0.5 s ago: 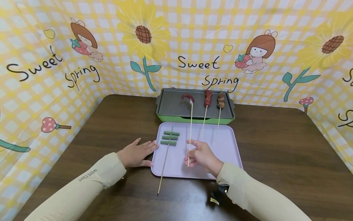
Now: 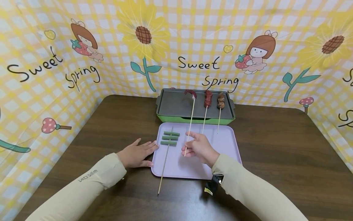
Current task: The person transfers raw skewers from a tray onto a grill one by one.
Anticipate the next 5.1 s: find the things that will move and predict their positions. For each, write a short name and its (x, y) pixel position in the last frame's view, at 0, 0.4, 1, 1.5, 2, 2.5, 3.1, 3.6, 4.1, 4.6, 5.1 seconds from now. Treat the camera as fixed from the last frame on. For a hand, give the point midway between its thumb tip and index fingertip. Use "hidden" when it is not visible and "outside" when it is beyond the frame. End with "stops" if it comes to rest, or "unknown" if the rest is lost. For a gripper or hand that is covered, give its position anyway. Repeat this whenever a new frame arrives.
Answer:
red squid tentacle skewer: (191, 117) (193, 114) (193, 110) (193, 112) stops
right hand: (180, 138) (180, 132) (179, 127) (180, 128) (179, 128) (179, 128) (180, 129) (176, 140) (169, 160) (161, 178) (155, 188)

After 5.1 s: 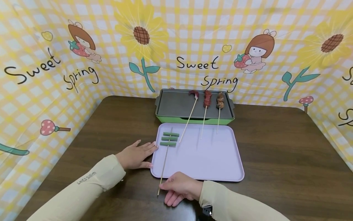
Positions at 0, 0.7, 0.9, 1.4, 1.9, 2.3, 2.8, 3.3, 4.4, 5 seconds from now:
green bean skewer: (167, 150) (167, 151) (167, 150) (166, 151) (163, 150) (161, 149) (163, 138) (170, 123) (179, 108) (177, 108)
right hand: (154, 189) (151, 190) (151, 189) (152, 184) (152, 189) (151, 189) (153, 179) (159, 161) (165, 137) (164, 132)

